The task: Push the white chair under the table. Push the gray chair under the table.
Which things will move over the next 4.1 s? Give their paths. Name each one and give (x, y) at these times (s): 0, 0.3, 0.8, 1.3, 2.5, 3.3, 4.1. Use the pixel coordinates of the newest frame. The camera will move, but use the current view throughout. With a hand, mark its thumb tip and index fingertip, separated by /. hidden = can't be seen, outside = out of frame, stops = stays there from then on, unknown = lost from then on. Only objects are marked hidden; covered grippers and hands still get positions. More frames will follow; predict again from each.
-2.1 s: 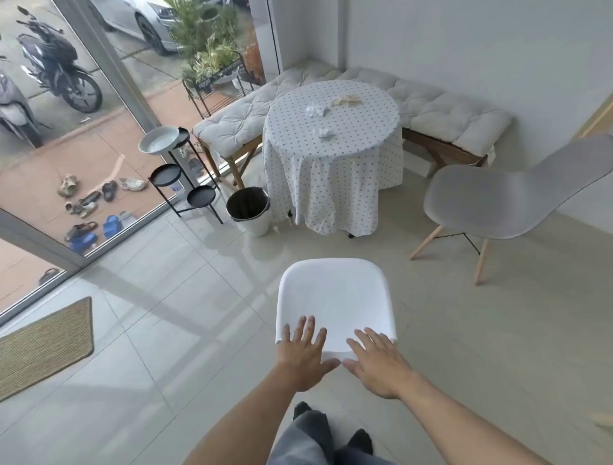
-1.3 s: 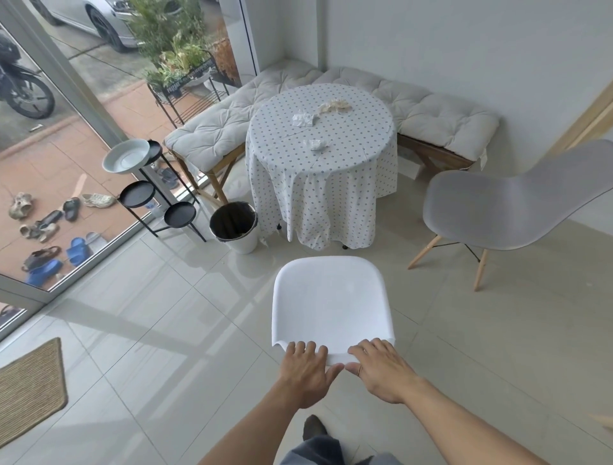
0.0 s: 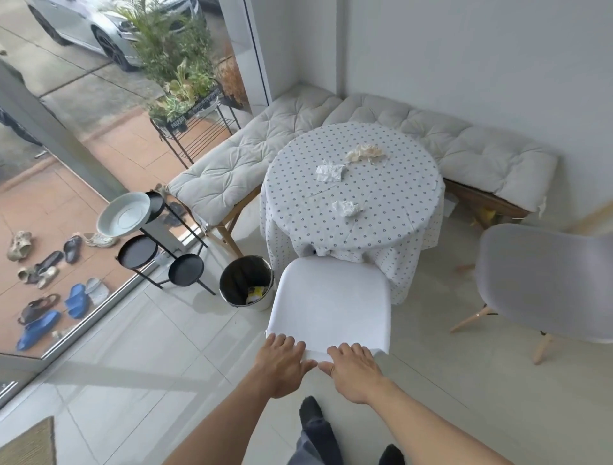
white chair: (331, 307) (318, 292) (315, 274) (336, 283) stops
left hand: (313, 357)/(295, 350) (288, 331)/(273, 325) (290, 296)/(278, 292) (309, 281)/(306, 260) outside/(606, 238) outside/(610, 188) outside
right hand: (325, 362)/(334, 357) (296, 337)/(308, 336) (299, 302)/(311, 302) (328, 283)/(348, 274) outside outside outside

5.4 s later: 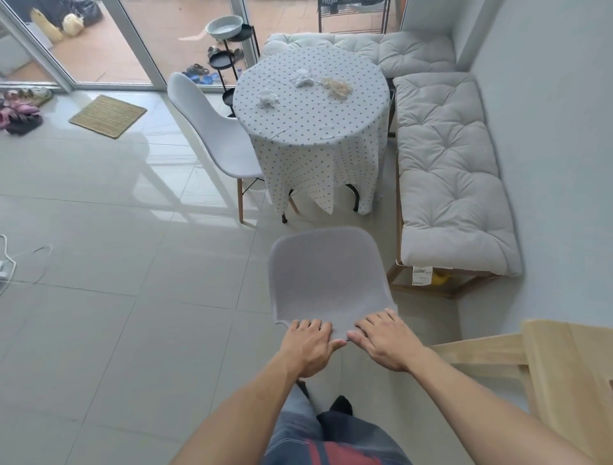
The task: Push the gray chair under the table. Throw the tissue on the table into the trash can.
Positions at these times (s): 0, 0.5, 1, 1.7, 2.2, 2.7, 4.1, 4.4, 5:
gray chair: (330, 280) (328, 249) (328, 215) (331, 204) (344, 222) (344, 222) (344, 222) (344, 222) hidden
crumpled white tissue: (302, 79) (302, 79) (302, 79) (302, 79) (302, 79) (302, 79) (305, 77) (308, 90) (275, 71)
crumpled beige tissue: (336, 88) (336, 88) (336, 88) (336, 88) (336, 88) (336, 88) (327, 87) (324, 90) (298, 72)
left hand: (345, 336)/(324, 331) (337, 283)/(319, 281) (332, 224)/(317, 226) (332, 180)/(318, 187) (277, 131)/(275, 128) (229, 92)/(230, 87) (289, 69)/(291, 72) (295, 78)/(305, 75) (265, 59)/(267, 60)
right hand: (352, 331)/(359, 331) (343, 284)/(352, 279) (339, 225)/(346, 226) (345, 181)/(351, 186) (303, 131)/(316, 139) (278, 93)/(292, 99) (332, 88)/(330, 88) (331, 91)/(329, 89) (305, 68)/(302, 68)

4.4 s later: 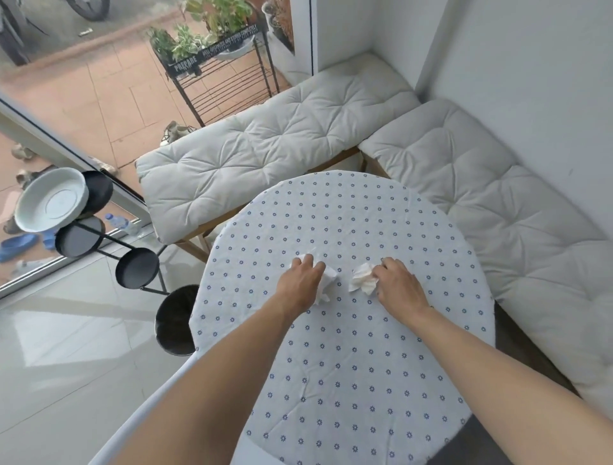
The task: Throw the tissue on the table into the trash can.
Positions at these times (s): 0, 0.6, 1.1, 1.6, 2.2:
crumpled white tissue: (324, 282) (251, 288) (139, 328) (148, 331) (183, 322)
crumpled beige tissue: (364, 279) (304, 279) (184, 304) (157, 329) (185, 323)
left hand: (301, 288)/(314, 272) (230, 293)/(234, 293) (115, 332)/(116, 334) (124, 337)/(129, 336) (167, 325)/(174, 316)
right hand: (390, 286)/(382, 284) (326, 278)/(315, 277) (208, 300)/(196, 299) (173, 322)/(165, 323) (190, 334)/(187, 329)

